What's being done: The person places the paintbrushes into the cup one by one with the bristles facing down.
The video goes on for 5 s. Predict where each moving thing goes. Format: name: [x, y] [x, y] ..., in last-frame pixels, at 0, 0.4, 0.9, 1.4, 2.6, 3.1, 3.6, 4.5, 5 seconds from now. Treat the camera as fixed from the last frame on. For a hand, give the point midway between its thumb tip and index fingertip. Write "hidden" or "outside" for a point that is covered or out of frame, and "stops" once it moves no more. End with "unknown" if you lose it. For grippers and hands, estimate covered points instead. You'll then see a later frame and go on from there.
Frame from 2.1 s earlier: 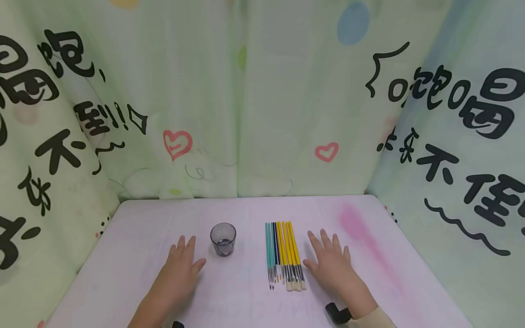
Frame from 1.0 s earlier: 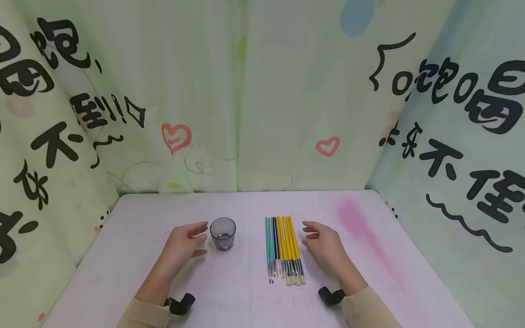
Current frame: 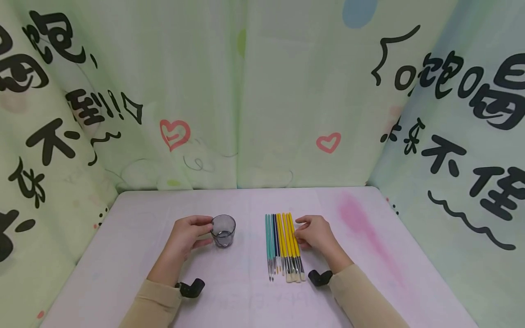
yellow paintbrush: [296, 246] [297, 246] [296, 246] [297, 244] [273, 217] [251, 204] [236, 193] [219, 208] [217, 208]
right hand: [301, 226] [299, 227] [299, 228] [299, 227] [279, 199] [260, 186] [245, 180] [226, 196] [223, 196]

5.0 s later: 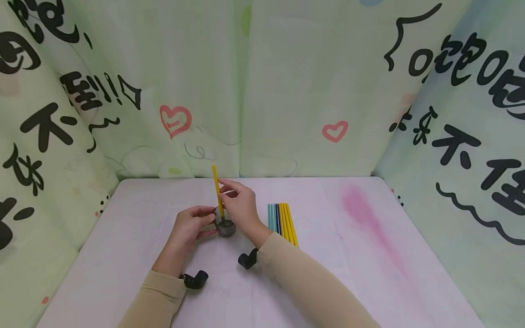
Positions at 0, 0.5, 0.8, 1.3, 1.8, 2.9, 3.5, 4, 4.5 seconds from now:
yellow paintbrush: [294, 234] [294, 234] [294, 234] [294, 234] [294, 234] [294, 234] [294, 234] [301, 242] [305, 240]
right hand: [226, 186] [229, 188] [238, 188] [256, 194] [271, 199] [301, 213] stops

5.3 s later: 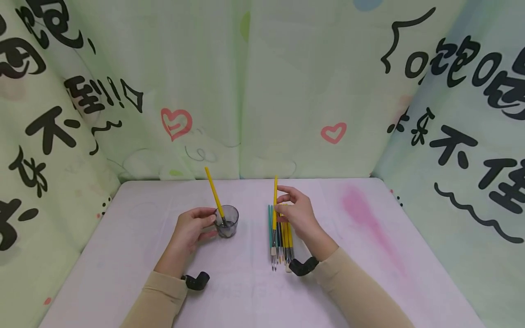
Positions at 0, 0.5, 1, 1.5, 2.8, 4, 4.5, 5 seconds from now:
yellow paintbrush: [275, 214] [260, 197] [248, 187] [239, 182] [222, 199] stops
right hand: [282, 195] [269, 179] [259, 170] [249, 169] [233, 187] [265, 198] [276, 203] [291, 208]

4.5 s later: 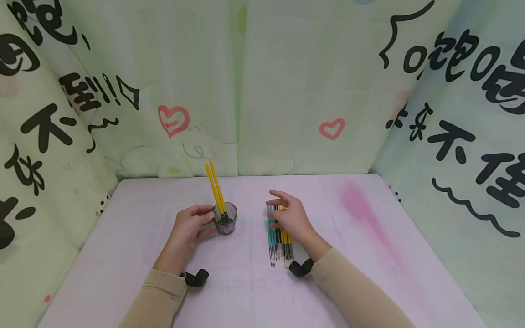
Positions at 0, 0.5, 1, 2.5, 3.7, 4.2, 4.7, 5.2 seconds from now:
yellow paintbrush: [290, 239] [290, 239] [290, 239] [291, 231] [262, 206] [248, 193] [240, 185] [235, 188]
right hand: [275, 200] [289, 205] [295, 212] [294, 213] [271, 187] [261, 176] [253, 170] [246, 173]

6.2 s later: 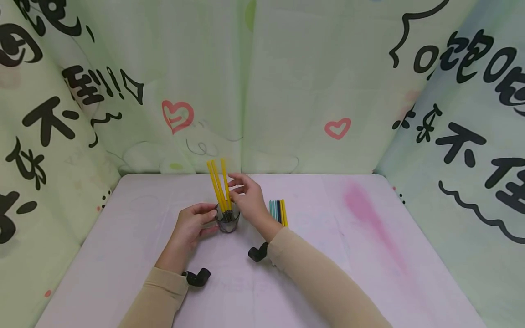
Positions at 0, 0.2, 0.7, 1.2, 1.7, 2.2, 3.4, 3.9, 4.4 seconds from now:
yellow paintbrush: [285, 217] [285, 217] [285, 217] [285, 217] [285, 217] [285, 217] [285, 217] [285, 217] [289, 235]
right hand: [237, 183] [235, 186] [242, 188] [256, 190] [267, 194] [277, 200] [296, 213] stops

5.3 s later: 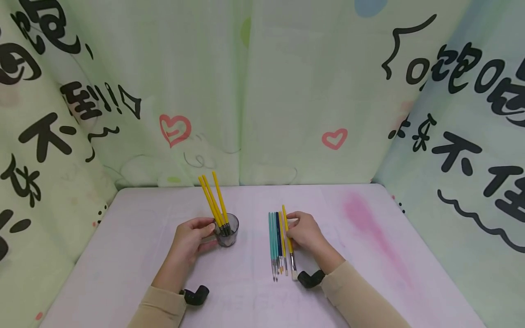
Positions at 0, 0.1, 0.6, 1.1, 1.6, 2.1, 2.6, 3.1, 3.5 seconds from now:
yellow paintbrush: [289, 241] [289, 240] [281, 229] [269, 215] [257, 198] [243, 187] [233, 190] [229, 197] [227, 202]
right hand: [293, 223] [294, 222] [286, 211] [276, 197] [267, 182] [253, 173] [241, 176] [237, 183] [233, 189]

